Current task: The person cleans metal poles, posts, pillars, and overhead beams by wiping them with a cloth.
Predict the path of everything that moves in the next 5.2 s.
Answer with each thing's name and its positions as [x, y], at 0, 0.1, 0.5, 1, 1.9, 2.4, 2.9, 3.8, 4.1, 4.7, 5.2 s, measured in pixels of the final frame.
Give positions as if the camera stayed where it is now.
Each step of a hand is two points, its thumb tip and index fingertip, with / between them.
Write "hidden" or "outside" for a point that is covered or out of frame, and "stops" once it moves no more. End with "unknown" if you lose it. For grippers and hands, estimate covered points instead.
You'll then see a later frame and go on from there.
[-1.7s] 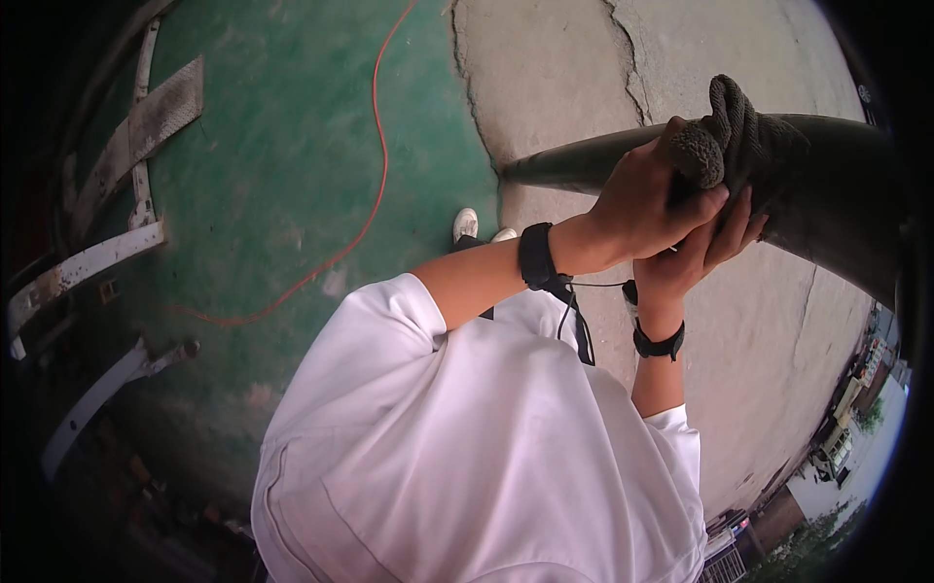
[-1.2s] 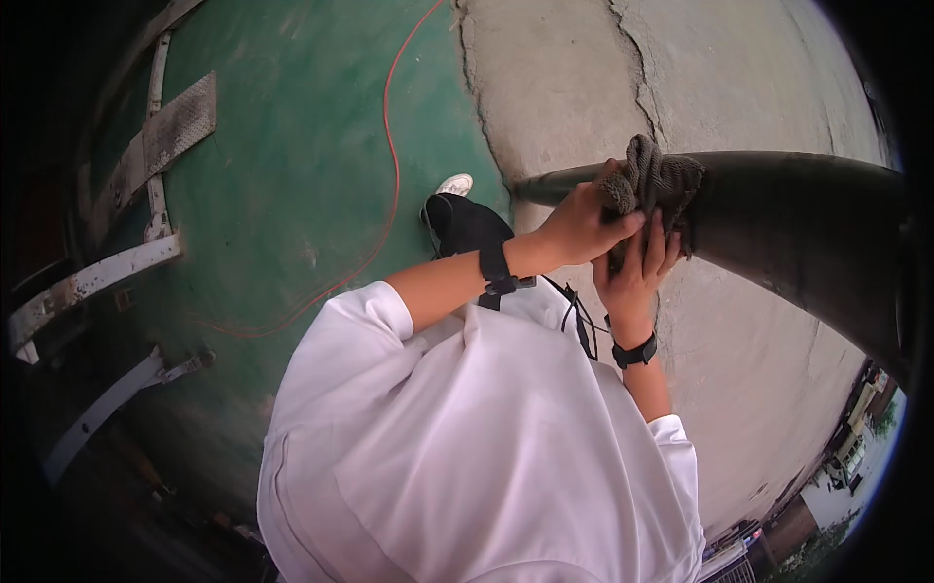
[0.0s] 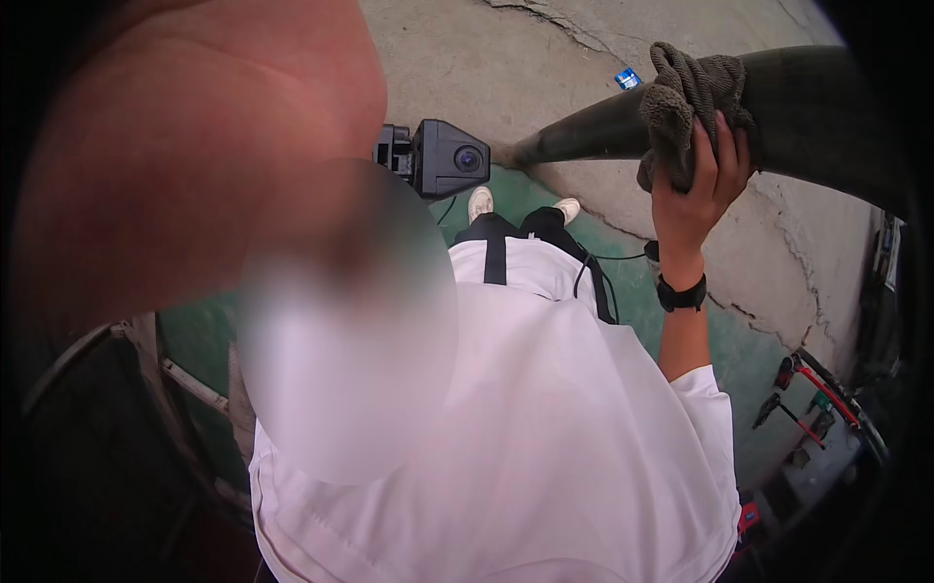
gray-brown cleaning cloth: [690, 106] [691, 105] [695, 107] [731, 104] [730, 128] [747, 143] [643, 188] [376, 470] [335, 504] [311, 551] [300, 582]
left hand: [192, 297]/[185, 103] [175, 157]/[201, 20] outside [723, 162]/[735, 101] [709, 163]/[730, 106] [753, 197]/[763, 183] [658, 197]/[638, 184] [382, 481]/[369, 460] [336, 510]/[331, 498] [311, 550]/[315, 549] [302, 578]/outside
right hand: [672, 148]/[692, 121] [674, 147]/[693, 118] [672, 147]/[692, 120] [691, 146]/[714, 127] [694, 170]/[702, 160] [712, 147]/[735, 152] [650, 192]/[648, 180] [390, 464]/[372, 475] [343, 497]/[329, 509] [305, 543]/[306, 557] [294, 574]/outside

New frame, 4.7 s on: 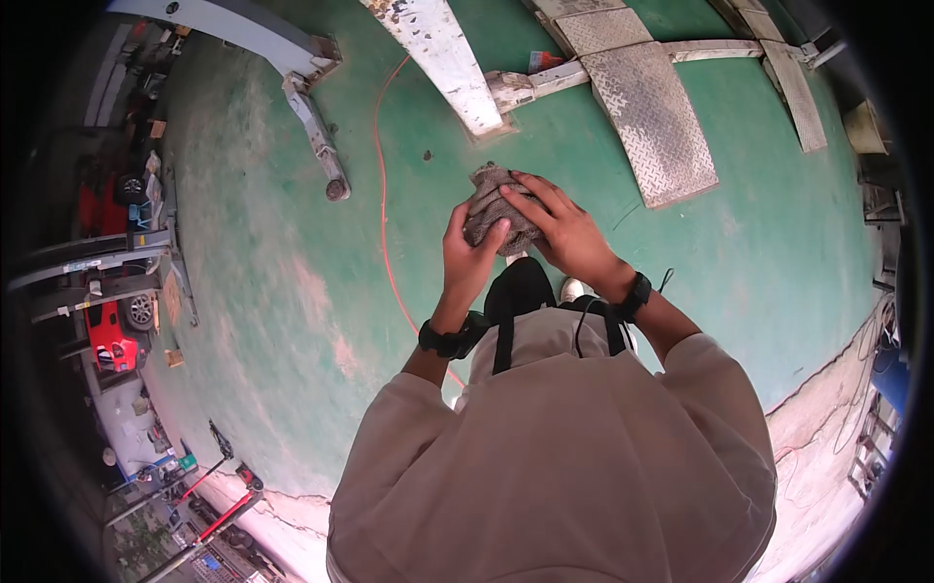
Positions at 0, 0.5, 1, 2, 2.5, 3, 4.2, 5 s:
gray-brown cleaning cloth: [499, 208] outside outside outside outside outside outside outside
left hand: [505, 220]/[486, 196] outside outside outside outside outside outside outside
right hand: [539, 230]/[504, 188] outside outside outside outside outside outside outside

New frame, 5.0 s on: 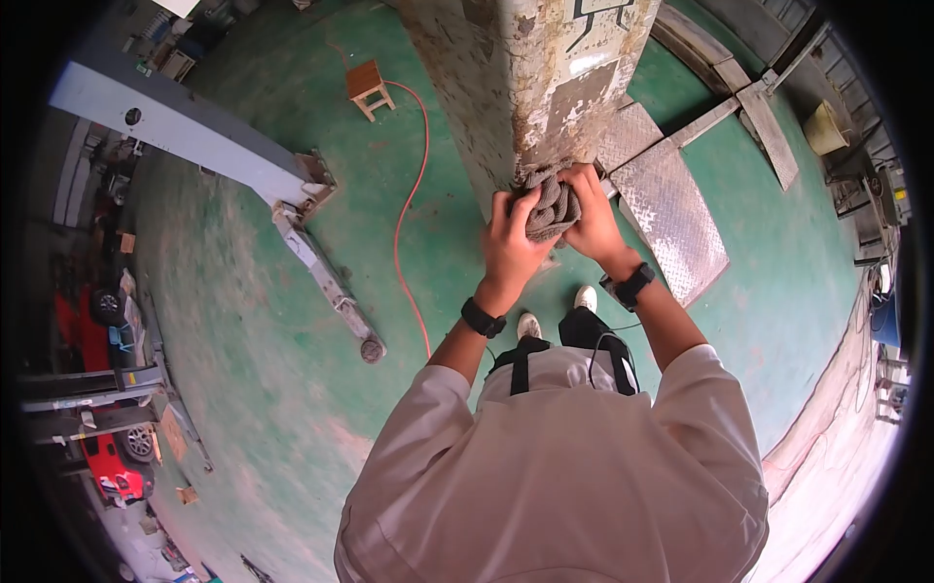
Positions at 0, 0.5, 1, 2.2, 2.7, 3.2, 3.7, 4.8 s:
gray-brown cleaning cloth: [549, 204] [540, 136] [541, 212] [428, 109] [392, 128] [419, 125] [471, 122] [582, 162]
left hand: [554, 223]/[536, 184] [563, 160]/[525, 114] [551, 228]/[534, 195] [431, 129]/[426, 104] [410, 142]/[462, 141] [365, 120]/[420, 96] [468, 163]/[455, 101] [541, 205]/[569, 165]
right hand: [555, 214]/[556, 175] [560, 154]/[560, 99] [545, 217]/[550, 186] [436, 129]/[404, 90] [432, 126]/[389, 89] [464, 141]/[429, 97] [489, 176]/[461, 114] [555, 193]/[595, 185]

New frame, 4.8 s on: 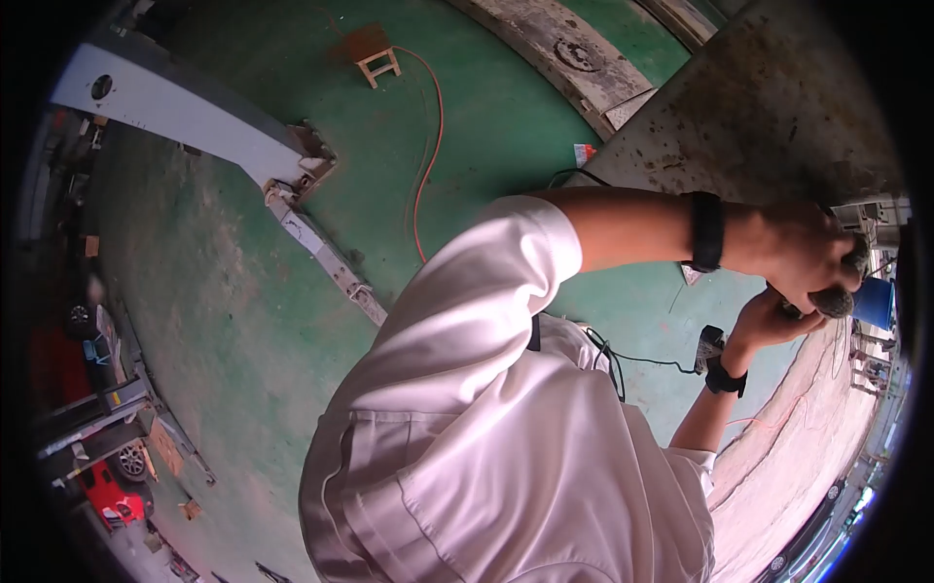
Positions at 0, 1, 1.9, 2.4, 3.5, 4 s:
gray-brown cleaning cloth: [832, 277] [789, 326] [735, 146] [667, 181] [724, 77] [664, 143]
left hand: [815, 299]/[835, 284] [764, 350]/[789, 338] [728, 169]/[732, 126] [662, 208]/[665, 164] [716, 110]/[730, 51] [647, 122]/[677, 85]
right hand: [790, 269]/[827, 285] [760, 331]/[784, 340] [737, 198]/[766, 155] [658, 220]/[675, 179] [681, 114]/[738, 105] [646, 177]/[681, 185]

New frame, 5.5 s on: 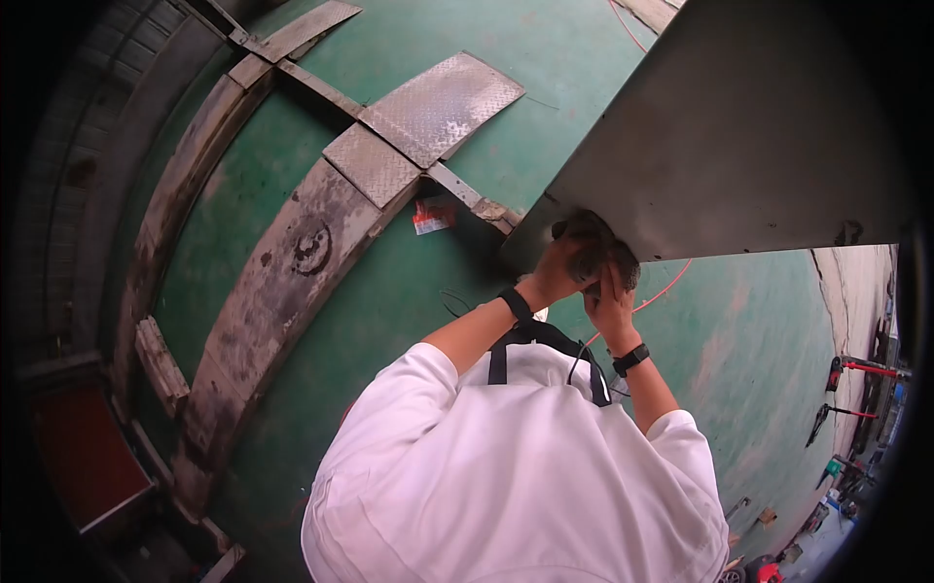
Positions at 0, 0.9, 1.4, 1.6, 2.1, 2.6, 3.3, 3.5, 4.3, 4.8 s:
gray-brown cleaning cloth: [595, 254] [614, 256] [727, 249] [686, 248] [600, 266] [425, 224] [559, 186] [561, 208] [345, 42] [222, 7]
left hand: [607, 273]/[605, 240] [615, 274]/[625, 248] [708, 282]/[742, 273] [676, 275]/[693, 264] [585, 275]/[605, 261] [408, 240]/[425, 202] [521, 197]/[537, 183] [520, 194]/[531, 185] [332, 46]/[340, 37] [220, 10]/[219, 3]
right hand: [592, 284]/[602, 258] [588, 277]/[619, 259] [670, 259]/[720, 252] [655, 251]/[698, 239] [582, 279]/[615, 264] [439, 248]/[442, 219] [531, 199]/[575, 212] [516, 232]/[554, 241] [336, 59]/[353, 46] [224, 9]/[227, 5]

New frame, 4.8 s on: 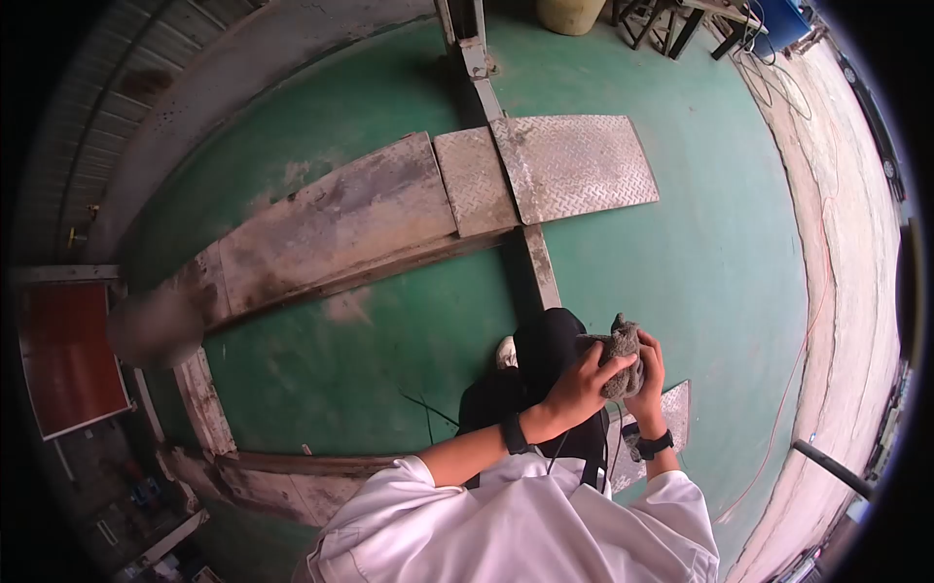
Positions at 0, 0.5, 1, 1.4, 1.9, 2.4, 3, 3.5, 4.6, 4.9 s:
gray-brown cleaning cloth: [620, 360] outside outside outside outside outside outside outside outside outside
left hand: [611, 383]/[632, 357] outside outside outside outside outside outside outside outside outside
right hand: [616, 364]/[628, 345] outside outside outside outside outside outside outside outside outside

